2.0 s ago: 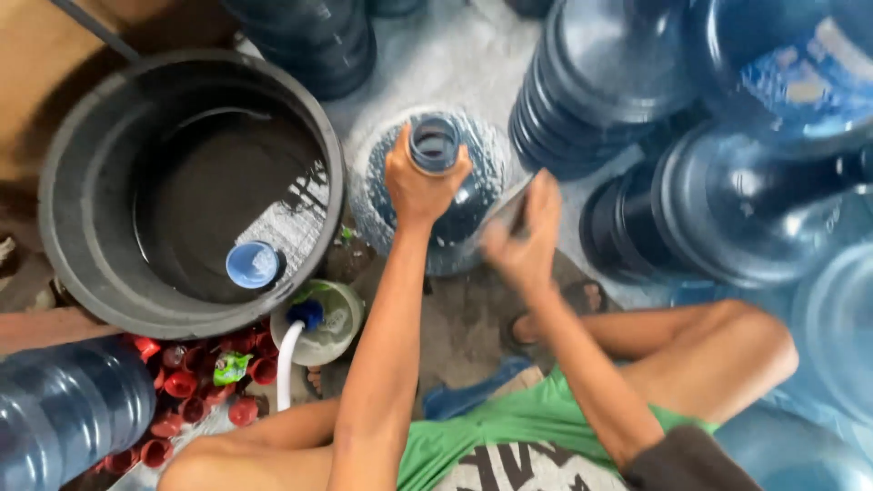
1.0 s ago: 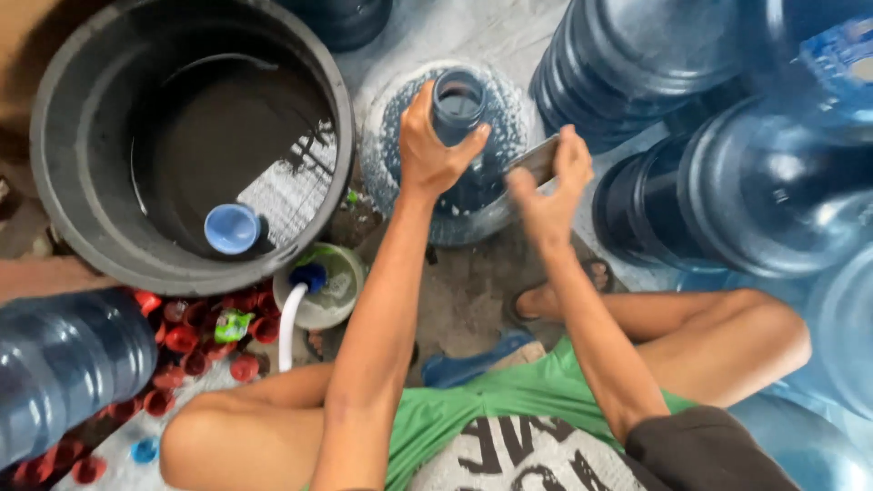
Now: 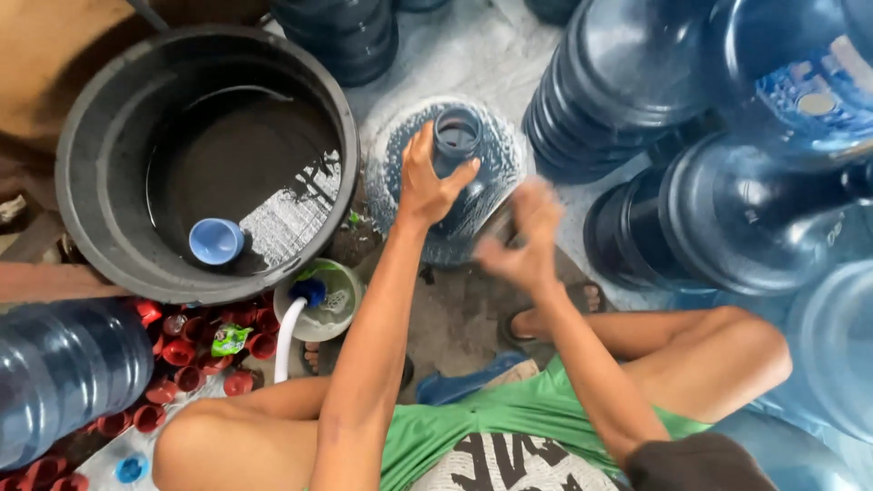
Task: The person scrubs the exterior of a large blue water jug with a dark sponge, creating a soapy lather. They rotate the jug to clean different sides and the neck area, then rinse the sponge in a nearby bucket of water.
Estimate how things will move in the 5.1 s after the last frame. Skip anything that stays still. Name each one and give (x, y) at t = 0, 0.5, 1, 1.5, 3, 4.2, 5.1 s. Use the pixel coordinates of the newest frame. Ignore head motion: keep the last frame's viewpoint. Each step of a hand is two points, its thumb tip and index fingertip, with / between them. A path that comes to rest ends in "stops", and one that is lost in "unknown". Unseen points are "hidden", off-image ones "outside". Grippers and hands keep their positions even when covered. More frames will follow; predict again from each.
large soapy blue water jug with red label: (447, 177) (445, 176) (447, 173) (443, 172) (442, 176) (429, 176) (447, 204)
dark scrubbing sponge: (502, 224) (526, 205) (516, 239) (482, 259) (497, 161) (446, 212) (428, 202)
left hand: (471, 171)/(444, 129) (474, 166)/(436, 125) (476, 152)/(445, 121) (470, 149)/(437, 117) (421, 153)/(429, 118) (429, 250)/(439, 215) (439, 224)/(418, 187)
right hand: (479, 245)/(519, 188) (506, 220)/(553, 177) (503, 244)/(542, 227) (480, 267)/(504, 256) (474, 180)/(523, 125) (423, 142)/(427, 120) (465, 188)/(470, 175)

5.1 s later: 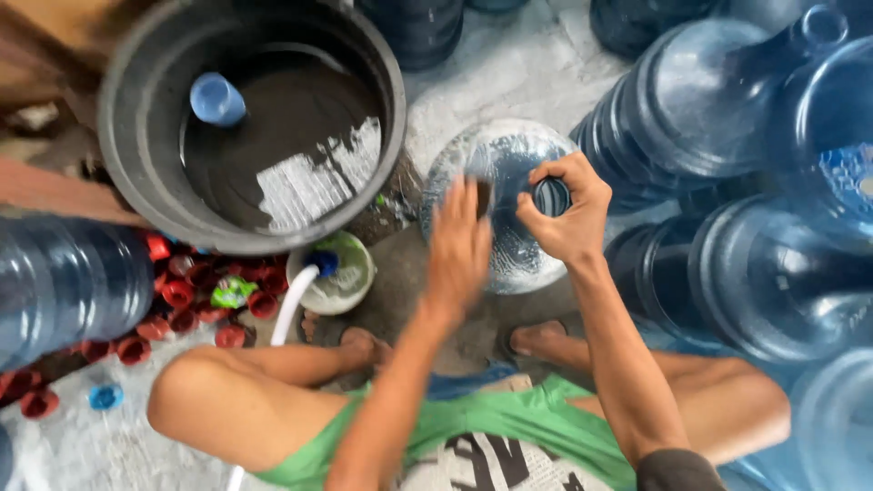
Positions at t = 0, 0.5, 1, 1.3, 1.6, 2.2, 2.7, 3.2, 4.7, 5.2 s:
large soapy blue water jug with red label: (502, 205) (499, 229) (484, 200) (486, 199) (527, 211) (526, 221) (526, 233) (522, 228) (528, 214) (529, 237)
dark scrubbing sponge: (480, 198) (486, 250) (497, 241) (513, 248) (339, 254) (414, 210) (506, 156) (477, 198) (459, 264) (449, 191)
left hand: (485, 222)/(474, 182) (491, 284)/(487, 246) (505, 264)/(501, 233) (497, 267)/(519, 252) (345, 255)/(340, 257) (358, 265)/(365, 274) (516, 176)/(514, 137) (487, 218)/(472, 165) (473, 272)/(447, 237) (461, 199)/(446, 166)
right hand: (523, 193)/(533, 181) (528, 237)/(538, 232) (497, 165)/(502, 152) (536, 158)/(540, 144) (637, 178)/(677, 160) (680, 216)/(696, 216) (682, 225)/(691, 227) (679, 206)/(690, 206) (679, 205)/(689, 192) (687, 211)/(693, 217)

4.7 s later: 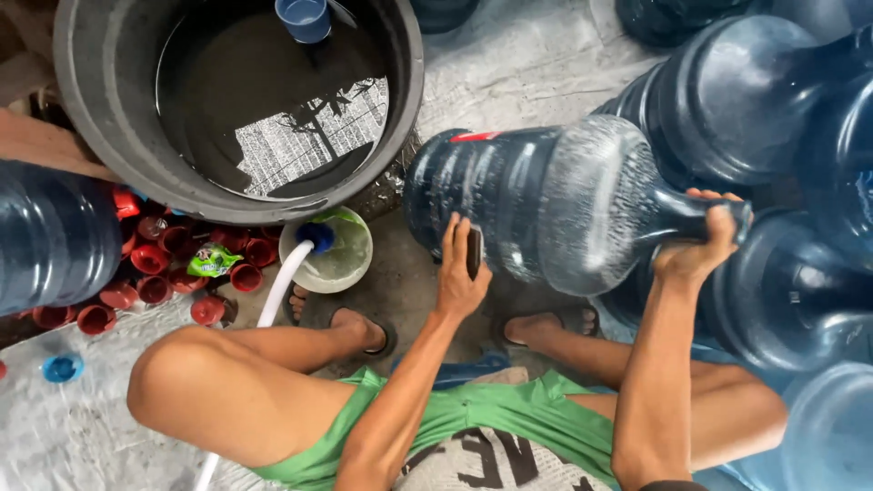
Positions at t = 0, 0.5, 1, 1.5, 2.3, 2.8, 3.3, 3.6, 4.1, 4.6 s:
large soapy blue water jug with red label: (552, 205) (549, 229) (550, 207) (552, 195) (537, 227) (533, 239) (533, 211) (536, 218) (553, 203) (545, 201)
dark scrubbing sponge: (473, 251) (472, 172) (471, 176) (482, 184) (499, 197) (496, 164) (480, 241) (479, 173) (509, 211) (482, 241)
left hand: (486, 260)/(464, 221) (484, 182)/(471, 144) (484, 179)/(462, 141) (492, 187)/(472, 151) (508, 198)/(494, 154) (507, 188)/(503, 143) (491, 254)/(469, 212) (493, 189)/(481, 149) (524, 204)/(508, 164) (492, 248)/(475, 212)
right hand: (718, 213)/(728, 200) (724, 220)/(727, 226) (730, 198)/(721, 202) (726, 182)/(721, 193) (706, 223)/(715, 220) (694, 233)/(706, 217) (684, 225)/(706, 218) (685, 219)/(702, 213) (726, 205)/(722, 212) (682, 236)/(703, 233)

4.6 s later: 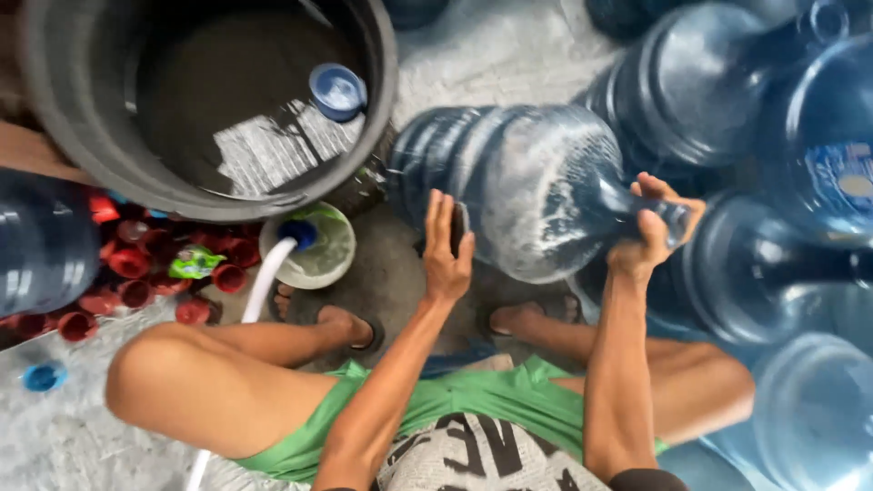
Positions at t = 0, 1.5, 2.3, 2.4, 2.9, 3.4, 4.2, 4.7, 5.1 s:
large soapy blue water jug with red label: (516, 184) (534, 171) (517, 193) (515, 205) (514, 224) (516, 219) (507, 229) (513, 187) (507, 208)
dark scrubbing sponge: (458, 226) (477, 186) (445, 186) (451, 137) (448, 158) (436, 210) (457, 157) (461, 245) (489, 114)
left hand: (468, 233)/(449, 198) (487, 188)/(469, 153) (451, 191)/(441, 155) (459, 151)/(454, 113) (455, 171)/(453, 140) (446, 224)/(430, 183) (459, 158)/(456, 141) (477, 264)/(442, 236) (487, 113)/(486, 97)
right hand: (645, 209)/(665, 205) (698, 151)/(700, 158) (668, 177)/(676, 176) (662, 191)/(672, 183) (670, 221)/(674, 202) (672, 206)/(679, 192) (660, 216)/(666, 198) (667, 166)/(662, 172) (646, 183)/(655, 178)

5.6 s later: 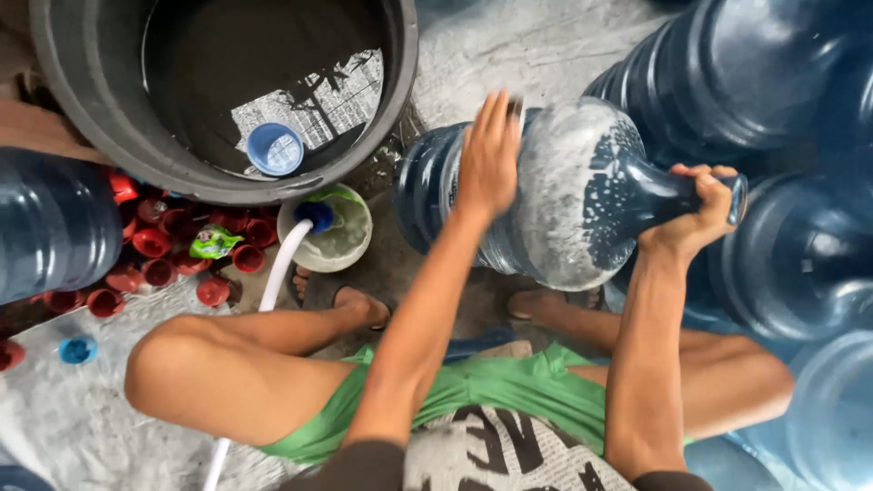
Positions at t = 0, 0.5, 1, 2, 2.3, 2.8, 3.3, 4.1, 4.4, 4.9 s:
large soapy blue water jug with red label: (539, 194) (523, 190) (526, 215) (528, 211) (523, 232) (522, 211) (536, 220) (548, 209) (549, 211) (537, 212)
dark scrubbing sponge: (514, 112) (466, 177) (507, 123) (488, 215) (518, 128) (470, 191) (505, 163) (506, 170) (429, 159) (491, 200)
left hand: (512, 121)/(508, 91) (469, 194)/(455, 155) (508, 136)/(507, 107) (493, 232)/(479, 186) (521, 141)/(524, 112) (476, 207)/(469, 163) (512, 186)/(515, 145) (506, 185)/(512, 156) (437, 169)/(425, 150) (502, 217)/(491, 176)
right hand: (707, 181)/(711, 179) (668, 206)/(687, 173) (685, 201)/(705, 198) (700, 197)/(715, 200) (679, 245)/(694, 220) (657, 211)/(699, 192) (696, 220)/(724, 219) (706, 246)/(723, 226) (705, 252)/(724, 227) (696, 232)/(715, 220)

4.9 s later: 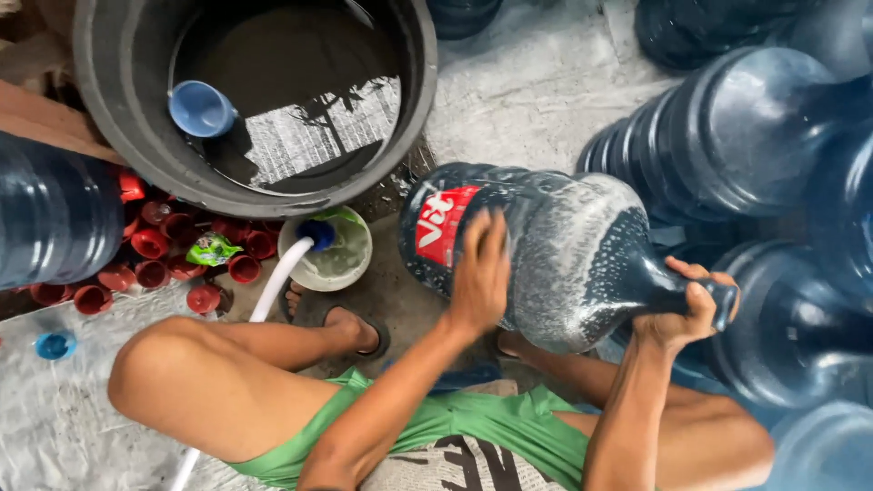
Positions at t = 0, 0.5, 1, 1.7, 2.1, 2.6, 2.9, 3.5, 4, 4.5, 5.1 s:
dark scrubbing sponge: (496, 237) (502, 193) (515, 172) (346, 253) (349, 239) (514, 255) (475, 213) (441, 193) (498, 202) (511, 217) (523, 202)
left hand: (505, 255)/(498, 215) (505, 197)/(500, 164) (514, 180)/(516, 150) (346, 239)/(349, 237) (363, 249)/(352, 244) (526, 283)/(506, 240) (475, 224)/(456, 190) (444, 211)/(453, 188) (500, 221)/(503, 184) (513, 229)/(505, 190) (534, 214)/(520, 173)
right hand: (692, 290)/(711, 280) (678, 289)/(697, 269) (673, 289)/(691, 266) (692, 255)/(701, 243) (702, 290)/(711, 274) (706, 282)/(719, 272) (710, 289)/(722, 275) (708, 303)/(715, 284) (701, 284)/(712, 264) (697, 278)/(709, 262) (694, 280)/(710, 266)

